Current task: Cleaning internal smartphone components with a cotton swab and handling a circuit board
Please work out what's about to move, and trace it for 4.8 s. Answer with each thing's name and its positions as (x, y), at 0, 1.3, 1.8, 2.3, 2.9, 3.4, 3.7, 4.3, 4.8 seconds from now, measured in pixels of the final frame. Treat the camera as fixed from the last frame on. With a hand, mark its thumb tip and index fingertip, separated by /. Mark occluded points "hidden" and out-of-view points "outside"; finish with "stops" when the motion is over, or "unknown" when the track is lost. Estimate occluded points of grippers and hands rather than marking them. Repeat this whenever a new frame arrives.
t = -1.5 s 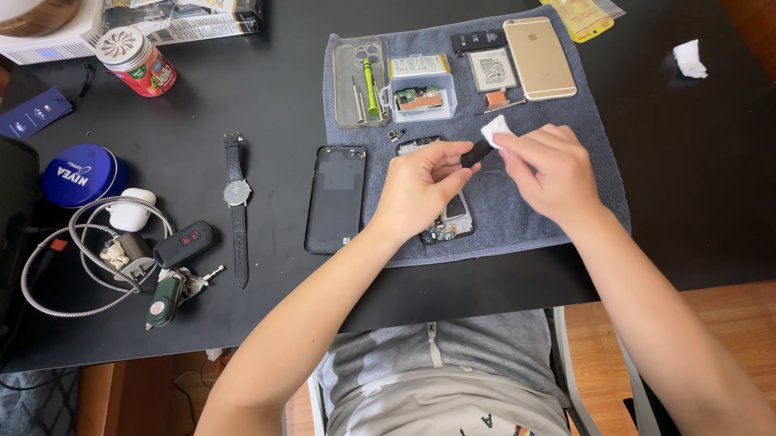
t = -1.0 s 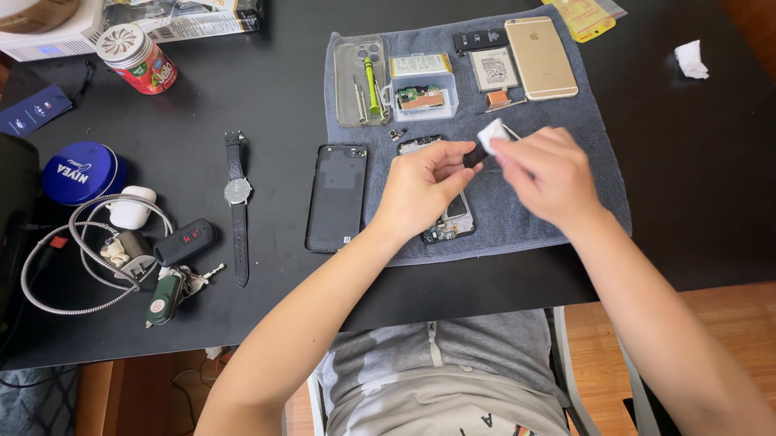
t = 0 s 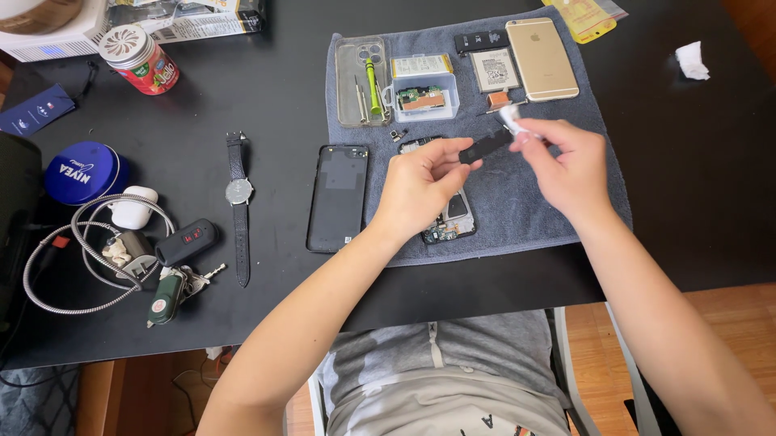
white cotton wipe: (512, 119) (484, 147) (524, 131) (511, 152) (492, 172) (485, 169) (486, 168) (485, 167) (488, 163)
left hand: (464, 170)/(471, 144) (462, 164)/(472, 162) (451, 159)/(459, 157) (458, 163)/(464, 161) (461, 166)/(468, 164) (464, 171)/(473, 168) (465, 175)/(477, 172) stops
right hand: (521, 136)/(514, 126) (503, 156)/(488, 150) (538, 140)/(526, 136) (513, 159)/(530, 183) (492, 169)/(489, 168) (486, 174)/(477, 182) (485, 172)/(475, 183) (486, 173)/(476, 180) (490, 167)/(481, 172)

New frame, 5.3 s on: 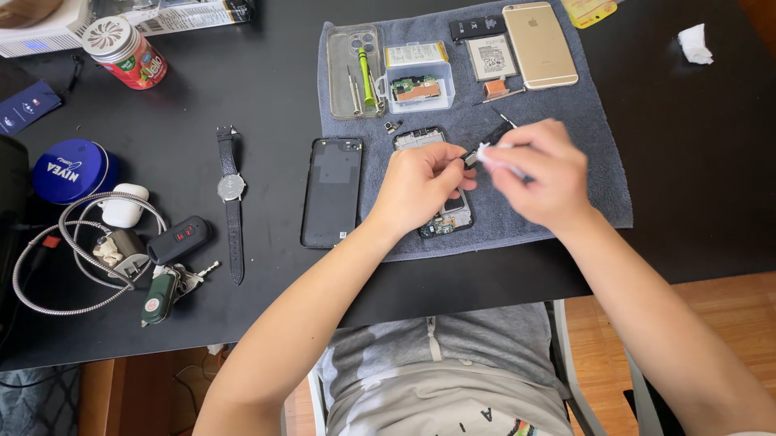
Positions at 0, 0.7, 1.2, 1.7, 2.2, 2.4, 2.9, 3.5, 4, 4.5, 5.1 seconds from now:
white cotton wipe: (491, 155) (497, 159) (502, 146) (510, 135) (502, 144) (492, 135) stops
black plastic phone speaker module: (487, 142) (483, 147) (481, 155) (453, 129) (474, 133) (483, 142) (477, 158) (445, 217) (439, 225) stops
left hand: (459, 169)/(471, 166) (462, 171)/(473, 167) (461, 173)/(471, 169) (425, 147)/(433, 140) (440, 155)/(453, 152) (461, 169)/(476, 168) (477, 185)/(486, 192) (408, 176)/(421, 168) (395, 216)/(399, 205) (399, 222)/(399, 228) (412, 231)/(410, 236)
right hand: (494, 159)/(484, 160) (492, 154)/(479, 147) (498, 145)/(490, 132) (507, 141)/(505, 121) (492, 152)/(498, 135) (485, 162)/(486, 158) (489, 182)/(491, 167) (466, 216)/(461, 210) (459, 223)/(453, 221) (455, 224)/(449, 223) (454, 224)/(450, 228)

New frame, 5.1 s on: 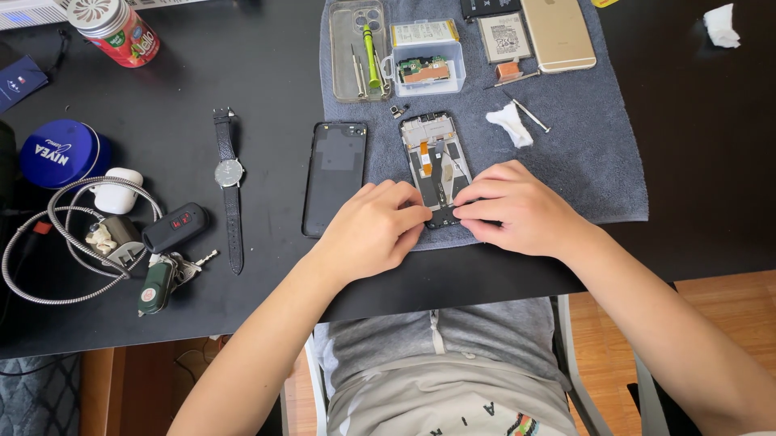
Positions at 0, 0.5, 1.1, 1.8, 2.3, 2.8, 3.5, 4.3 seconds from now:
left hand: (420, 222)/(418, 227) (424, 224)/(423, 227) (437, 222)/(429, 231) (436, 220)/(429, 228) (436, 221)/(440, 216) (436, 219)/(440, 217) (433, 220)/(439, 222) (442, 221)/(441, 222)
right hand: (464, 215)/(459, 219) (463, 215)/(465, 221) (462, 219)/(470, 227) (473, 211)/(471, 213) (473, 215)/(468, 208) (475, 210)/(472, 211) (473, 213)/(470, 211) (479, 213)/(489, 219)

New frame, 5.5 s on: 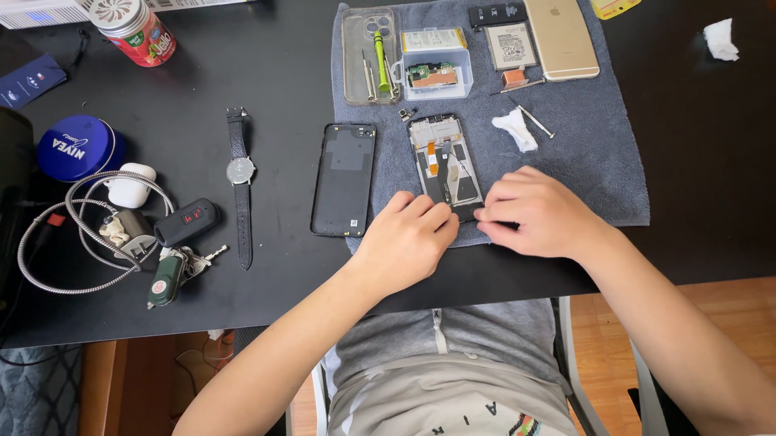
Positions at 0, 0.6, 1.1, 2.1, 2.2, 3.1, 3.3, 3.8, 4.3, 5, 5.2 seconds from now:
white cotton wipe: (515, 128) (515, 128) (515, 128) (515, 128) (515, 128) (515, 128) (515, 128) (518, 131) (537, 140) (519, 161) (519, 166)
black plastic phone speaker module: (463, 212) (464, 210) (461, 217) (501, 210) stops
green circuit board with copper shield: (432, 75) (432, 75) (432, 75) (446, 77) (447, 77) (449, 49) (450, 43) (467, 130) (471, 141) (495, 177) (494, 180)
left hand: (448, 227)/(442, 231) (442, 224)/(444, 223) (440, 226)/(444, 220) (404, 62)/(421, 76) (456, 81)/(424, 69) (417, 65)/(420, 70) (414, 48)/(420, 58) (453, 137)/(461, 128) (457, 146)/(467, 131) (486, 196)/(495, 159) (490, 203)/(489, 169)
right hand: (482, 217)/(492, 227) (490, 208)/(499, 219) (490, 209)/(497, 218) (484, 214)/(493, 219) (483, 213)/(493, 220) (485, 206)/(495, 215) (517, 172)/(516, 171) (524, 157)/(518, 142) (546, 141)/(532, 140) (519, 160)/(526, 162) (517, 171)/(526, 170)

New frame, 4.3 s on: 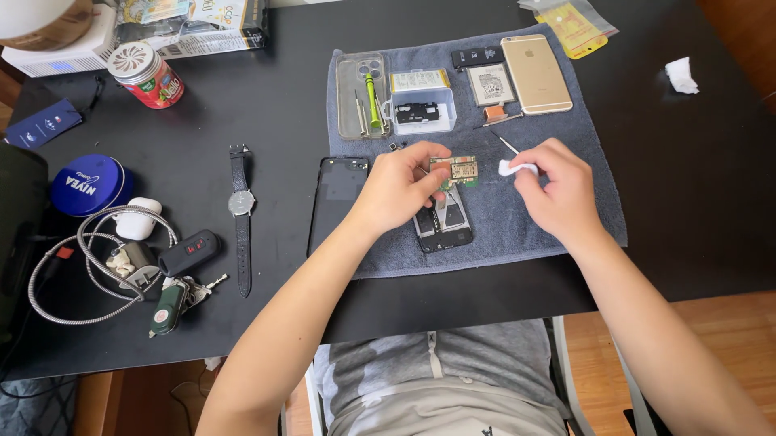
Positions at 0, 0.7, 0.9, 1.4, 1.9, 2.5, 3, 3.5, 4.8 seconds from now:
white cotton wipe: (515, 168) (499, 188) (500, 192) (492, 199) (527, 172) (506, 180) (525, 182) (509, 187) (481, 210)
green circuit board with copper shield: (453, 171) (478, 203) (477, 206) (475, 207) (480, 202) (481, 201) (481, 200) (481, 200) (477, 216)
left hand: (441, 175)/(449, 161) (470, 221)/(477, 186) (473, 227)/(472, 195) (473, 224)/(469, 200) (474, 222)/(467, 195) (474, 222)/(469, 194) (473, 222)/(471, 191) (473, 223)/(471, 191) (476, 225)/(476, 198)
right hand: (524, 169)/(511, 168) (500, 187)/(506, 188) (498, 197)/(507, 196) (495, 202)/(482, 201) (526, 171)/(519, 162) (521, 177)/(503, 176) (510, 185)/(526, 182) (503, 190)/(494, 183) (490, 202)/(478, 207)

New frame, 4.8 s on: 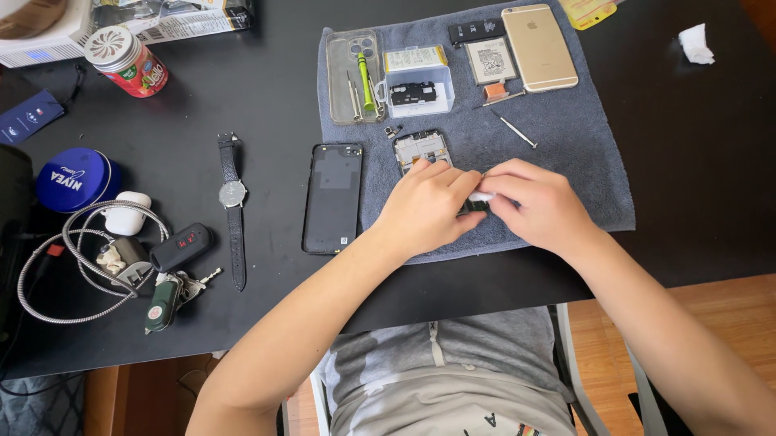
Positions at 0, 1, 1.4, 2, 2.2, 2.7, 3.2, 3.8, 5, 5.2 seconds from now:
white cotton wipe: (481, 196) (495, 177) (497, 177) (492, 183) (493, 183) (496, 180) (478, 197) (481, 195) (493, 183) (487, 194)
left hand: (476, 212)/(475, 185) (480, 212)/(483, 178) (482, 213)/(487, 172) (480, 211)/(484, 172) (481, 212)/(484, 172) (474, 210)/(474, 178) (473, 213)/(470, 189) (473, 211)/(473, 183) (474, 212)/(462, 197) (470, 211)/(461, 197)
right hand: (491, 188)/(478, 194) (506, 172)/(499, 175) (507, 172)/(499, 175) (499, 178)/(493, 181) (499, 178)/(495, 183) (503, 178)/(495, 180) (487, 192)/(478, 197) (488, 192)/(481, 194) (500, 183)/(495, 182) (491, 192)/(486, 194)

